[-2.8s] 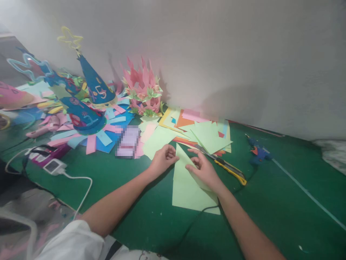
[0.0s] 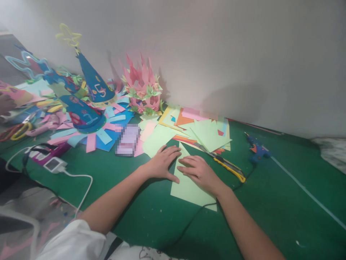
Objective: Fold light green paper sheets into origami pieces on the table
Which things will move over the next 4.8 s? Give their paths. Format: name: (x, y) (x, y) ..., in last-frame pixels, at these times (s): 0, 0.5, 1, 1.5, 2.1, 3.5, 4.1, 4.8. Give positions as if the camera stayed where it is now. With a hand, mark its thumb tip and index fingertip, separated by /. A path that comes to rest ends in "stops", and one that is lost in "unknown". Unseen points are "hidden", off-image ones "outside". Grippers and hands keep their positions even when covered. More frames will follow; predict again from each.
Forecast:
light green folded paper sheet: (189, 184) (189, 185) (188, 185) (188, 192) (190, 187) stops
left hand: (181, 184)/(184, 155) (183, 175)/(184, 154) (186, 176)/(183, 155) (185, 183)/(180, 159) (185, 184)/(180, 156) (182, 158)/(178, 158) stops
right hand: (184, 172)/(177, 170) (184, 171)/(177, 169) (185, 172)/(178, 172) (184, 176)/(177, 178) (183, 154)/(179, 156) (181, 151)/(181, 152) (183, 148)/(184, 151) (185, 147)/(185, 149)

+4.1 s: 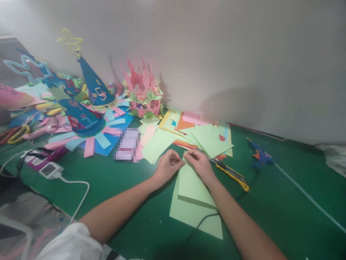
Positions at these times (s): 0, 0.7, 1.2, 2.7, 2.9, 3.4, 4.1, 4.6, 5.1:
light green folded paper sheet: (192, 196) (192, 196) (190, 194) (189, 193) (189, 193) (190, 192) (191, 191) (191, 190) (187, 180)
right hand: (184, 154)/(185, 157) (186, 153)/(185, 155) (184, 150)/(184, 153) (188, 150)/(186, 152) (188, 151)/(187, 152) (187, 149)/(188, 152) (192, 147)/(191, 149) (190, 147)/(190, 147) (185, 157)/(187, 142)

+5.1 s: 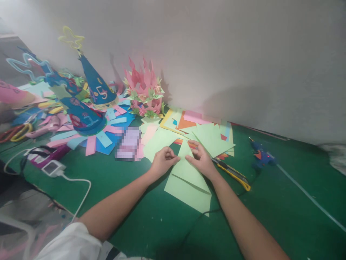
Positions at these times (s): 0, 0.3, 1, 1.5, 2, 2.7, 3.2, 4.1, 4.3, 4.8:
left hand: (181, 158)/(172, 157) (180, 158)/(172, 157) (178, 159)/(180, 157) (175, 158)/(179, 158) (175, 158)/(179, 162) (177, 158)/(179, 161) (174, 158)/(180, 159) (180, 155)/(184, 152) stops
right hand: (186, 156)/(188, 141) (185, 155)/(189, 142) (184, 156)/(188, 143) (180, 175)/(176, 174) (180, 177)/(172, 173) (180, 178)/(171, 174) (222, 153)/(232, 140) (191, 163)/(185, 154) (192, 163)/(185, 154) (189, 160)/(183, 148)

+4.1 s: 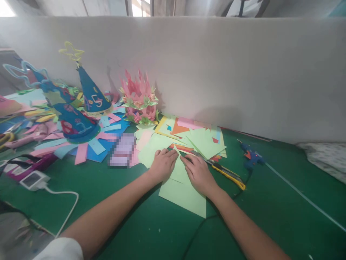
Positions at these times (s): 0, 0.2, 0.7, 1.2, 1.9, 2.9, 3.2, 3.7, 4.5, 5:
left hand: (176, 158)/(180, 155) (177, 159)/(179, 156) (176, 160)/(177, 156) (176, 160)/(177, 156) (176, 160)/(178, 157) (172, 185)/(177, 157) (172, 186)/(177, 158) (173, 186)/(178, 158) (173, 187)/(177, 158) (180, 161)/(179, 156)
right hand: (187, 166)/(180, 157) (187, 166)/(180, 157) (185, 163)/(178, 152) (180, 156)/(175, 147) (195, 172)/(186, 165) (193, 181)/(189, 176) (193, 185)/(175, 180) stops

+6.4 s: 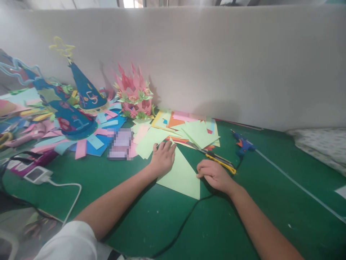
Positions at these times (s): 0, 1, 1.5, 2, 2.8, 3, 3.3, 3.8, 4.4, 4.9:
light green folded paper sheet: (180, 173) (180, 164) (176, 172) (174, 167) (173, 159) stops
left hand: (174, 153)/(176, 145) (170, 142)/(175, 140) (171, 152)/(177, 150) (174, 158)/(177, 157) (170, 146)/(174, 145) (171, 161)/(176, 148) (169, 163)/(177, 161) (173, 164)/(179, 160) stops
right hand: (203, 171)/(198, 180) (194, 185)/(197, 147) (196, 171)/(184, 167) (192, 172)/(183, 172) (184, 161)/(193, 166) (184, 161)/(192, 166) (184, 162)/(191, 166) (187, 161)/(185, 157) (185, 171)/(173, 168) (182, 175)/(171, 170)

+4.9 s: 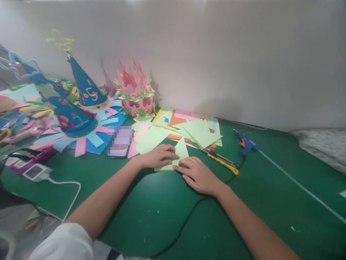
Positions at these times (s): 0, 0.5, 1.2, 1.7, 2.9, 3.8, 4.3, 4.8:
right hand: (184, 175)/(172, 169) (178, 176)/(167, 169) (175, 174)/(166, 168) (174, 175)/(165, 168) (179, 175)/(172, 167) (194, 172)/(187, 170) (192, 173)/(185, 168) (179, 177)/(174, 169)

